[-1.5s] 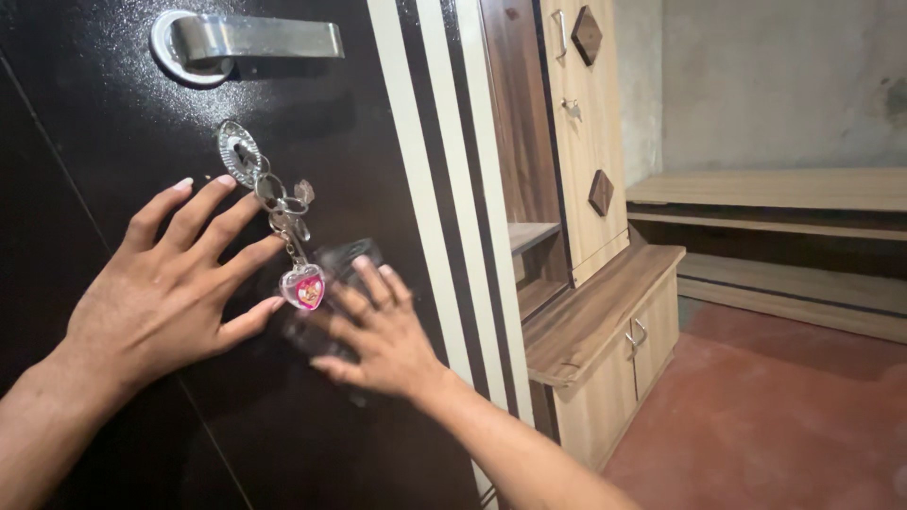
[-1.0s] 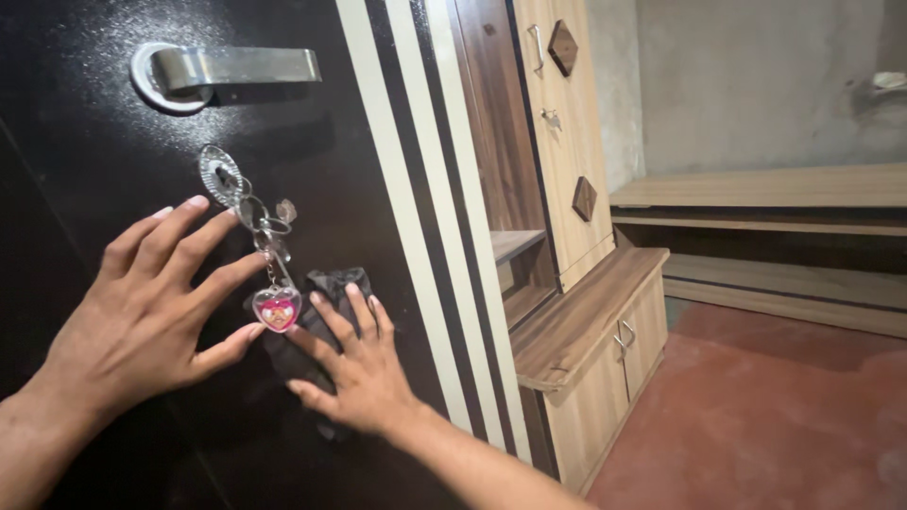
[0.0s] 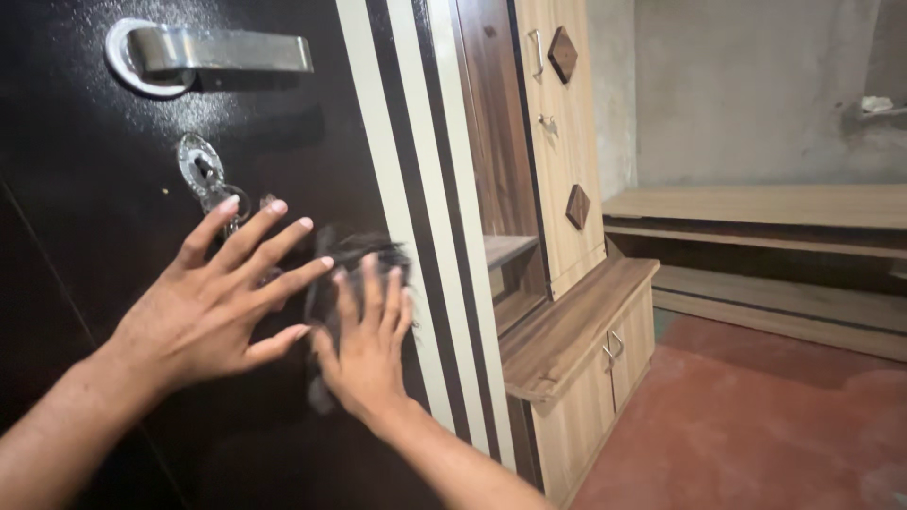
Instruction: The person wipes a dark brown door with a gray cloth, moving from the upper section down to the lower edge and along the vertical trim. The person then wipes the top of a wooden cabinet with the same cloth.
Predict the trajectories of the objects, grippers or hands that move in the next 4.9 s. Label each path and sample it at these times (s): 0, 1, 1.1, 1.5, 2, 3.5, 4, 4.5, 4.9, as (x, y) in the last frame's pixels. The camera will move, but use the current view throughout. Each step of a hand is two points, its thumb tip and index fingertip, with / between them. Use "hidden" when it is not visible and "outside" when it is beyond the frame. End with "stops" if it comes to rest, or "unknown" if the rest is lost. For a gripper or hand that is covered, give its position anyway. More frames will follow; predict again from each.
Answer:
gray cloth: (357, 309) (410, 256) (414, 282) (356, 272) (386, 306) (407, 262) (460, 291) (397, 271) (452, 297)
keys with pink heart keychain: (234, 220) (248, 220) (248, 220) (244, 228) (244, 224) (266, 219) (251, 208) (246, 213) (246, 203)
left hand: (307, 342)/(326, 258) (309, 316)/(335, 244) (307, 318)/(333, 247) (303, 317)/(320, 251) (310, 322)/(317, 252) (365, 282)/(371, 233) (357, 281)/(370, 230) (373, 300)/(372, 225) (373, 293)/(371, 222)
right hand: (311, 326)/(339, 269) (385, 249)/(416, 215) (394, 270)/(429, 242) (325, 296)/(350, 243) (360, 298)/(404, 269) (379, 273)/(413, 232) (453, 268)/(486, 258) (371, 295)/(382, 244) (439, 283)/(473, 268)

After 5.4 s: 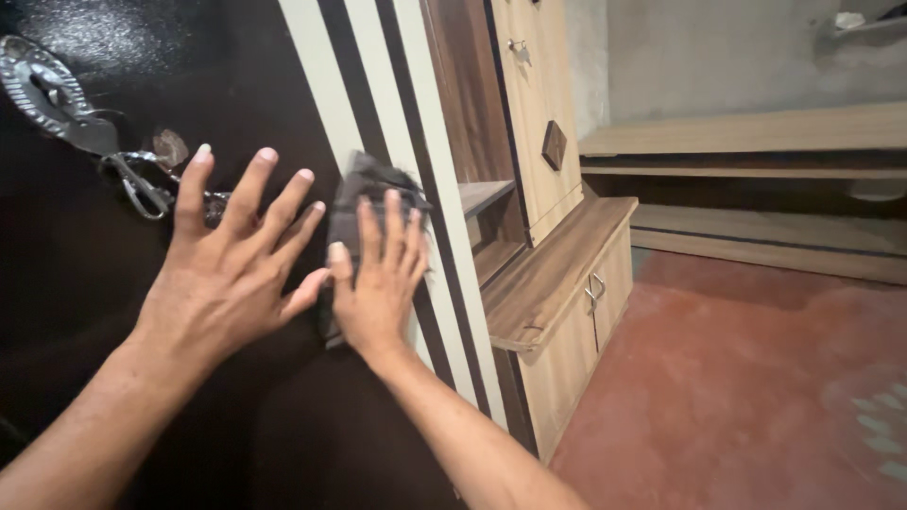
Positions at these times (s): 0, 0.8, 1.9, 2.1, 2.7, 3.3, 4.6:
gray cloth: (374, 235) (352, 308) (379, 258) (413, 295) (371, 258) (436, 306) (375, 294)
left hand: (325, 278)/(311, 202) (336, 282)/(326, 194) (331, 285)/(343, 205) (325, 282)/(330, 208) (323, 289)/(319, 207) (321, 272)/(318, 201) (333, 291)/(326, 204)
right hand: (337, 249)/(366, 200) (319, 348)/(331, 294) (344, 283)/(368, 228) (382, 303)/(410, 258) (334, 284)/(354, 225) (425, 288)/(462, 271) (345, 344)/(352, 288)

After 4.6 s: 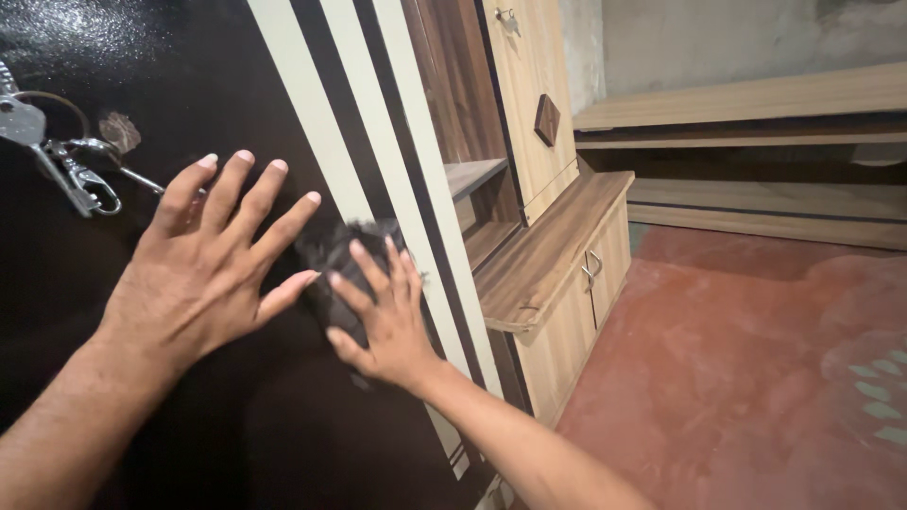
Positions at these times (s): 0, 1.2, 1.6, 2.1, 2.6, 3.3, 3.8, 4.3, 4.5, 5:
gray cloth: (361, 283) (351, 307) (373, 321) (325, 362) (320, 371) (237, 414) (268, 414) outside (170, 468) outside
keys with pink heart keychain: (88, 163) (88, 165) (61, 170) (64, 210) (151, 176) stops
left hand: (313, 280)/(302, 189) (311, 276)/(287, 210) (275, 271)/(266, 217) (228, 335)/(218, 274) (217, 476)/(187, 415) outside outside outside outside outside
right hand: (332, 335)/(337, 278) (319, 333)/(334, 278) (343, 338)/(374, 293) (289, 371)/(330, 322) (285, 385)/(326, 337) (191, 450)/(222, 386) (233, 450)/(259, 390) outside outside/(127, 465) outside

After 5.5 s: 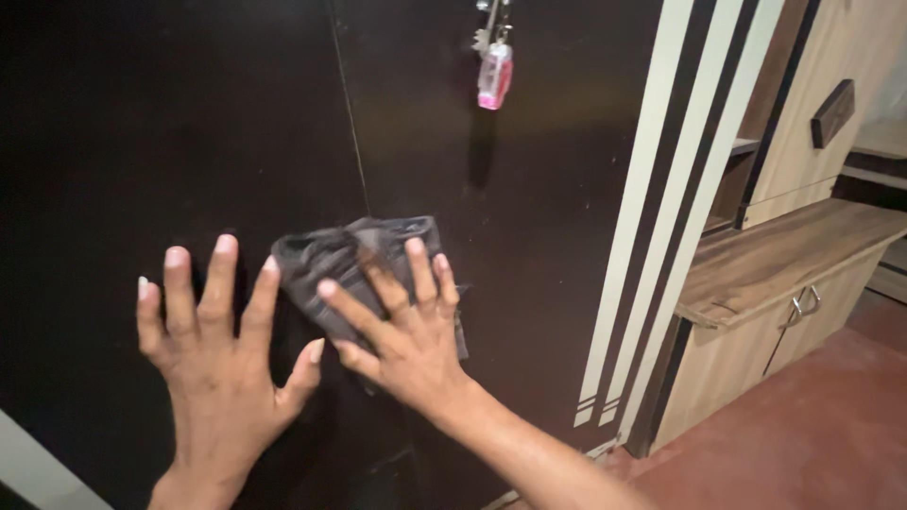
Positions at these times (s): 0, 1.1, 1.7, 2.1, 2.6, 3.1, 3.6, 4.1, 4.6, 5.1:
gray cloth: (371, 283) (268, 291) (254, 310) (211, 388) (129, 370) (81, 414) (146, 448) (24, 506) outside outside
left hand: (323, 341)/(270, 268) (174, 412)/(93, 326) (120, 441)/(17, 347) (71, 448)/outside (28, 504)/outside outside outside outside outside outside
right hand: (338, 341)/(329, 289) (259, 366)/(198, 316) (220, 376)/(182, 316) (211, 458)/(128, 427) (117, 434)/(28, 396) (67, 488)/outside outside/(48, 495) outside outside outside

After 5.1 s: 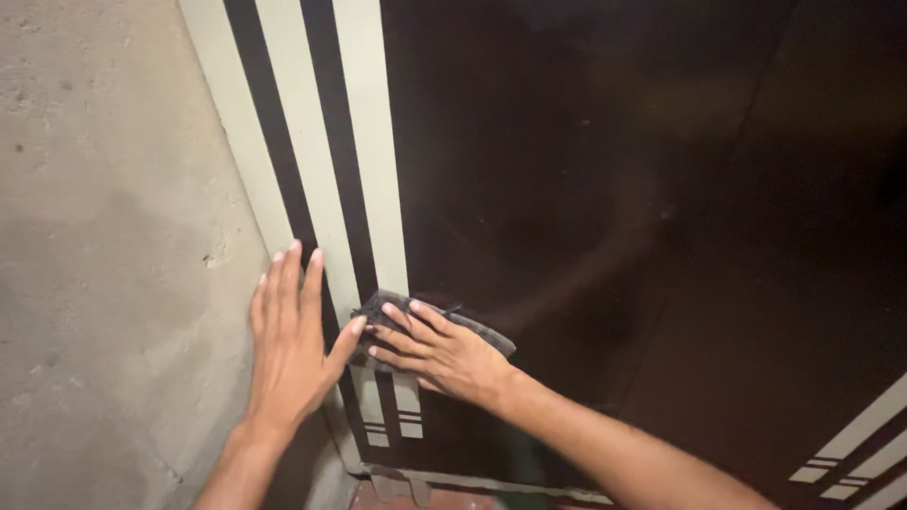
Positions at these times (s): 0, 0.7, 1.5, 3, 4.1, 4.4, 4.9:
gray cloth: (418, 334) (379, 333) (391, 317) (376, 352) (425, 350) (387, 310) (459, 336)
left hand: (358, 320)/(311, 253) (360, 354)/(334, 291) (350, 362)/(298, 295) (359, 368)/(315, 299) (371, 367)/(331, 300) (391, 351)/(350, 285) (418, 372)/(393, 309)
right hand: (415, 378)/(366, 344) (370, 380)/(332, 345) (393, 361)/(344, 324) (377, 392)/(331, 361) (424, 397)/(384, 359) (369, 349)/(345, 310) (428, 356)/(434, 327)

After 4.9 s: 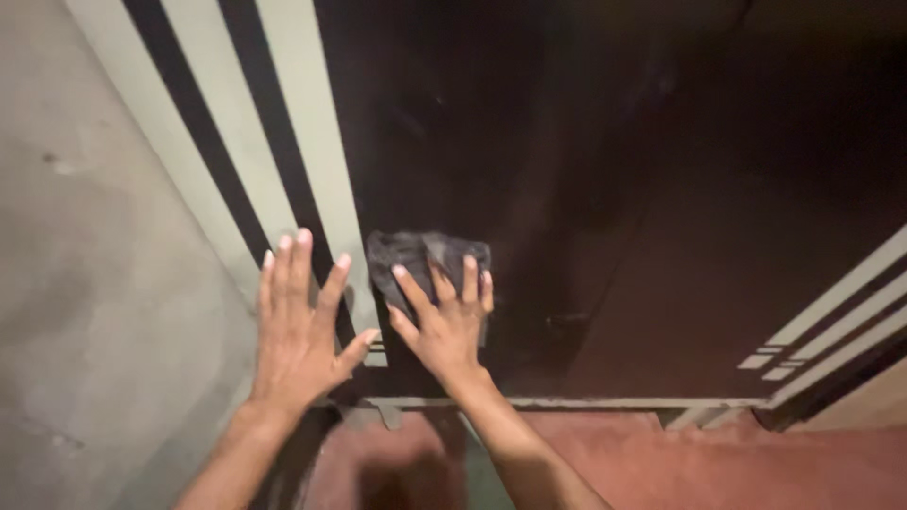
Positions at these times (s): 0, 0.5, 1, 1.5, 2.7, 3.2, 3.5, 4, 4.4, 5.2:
gray cloth: (429, 283) (502, 292) (475, 290) (546, 287) (660, 342) (705, 320) (687, 336) (706, 348) (742, 346) (811, 344)
left hand: (379, 329)/(341, 255) (434, 312)/(419, 239) (476, 316)/(467, 244) (489, 323)/(484, 252) (609, 355)/(626, 287) (613, 362)/(627, 292) (601, 364)/(621, 302) (631, 376)/(658, 316) (648, 371)/(670, 313) (806, 421)/(837, 352)
right hand: (394, 306)/(399, 273) (452, 303)/(483, 275) (446, 316)/(443, 282) (498, 286)/(552, 272) (672, 326)/(708, 349) (720, 305)/(762, 328) (741, 326)/(736, 353) (739, 334)/(749, 361) (760, 326)/(796, 351) (817, 318)/(875, 338)

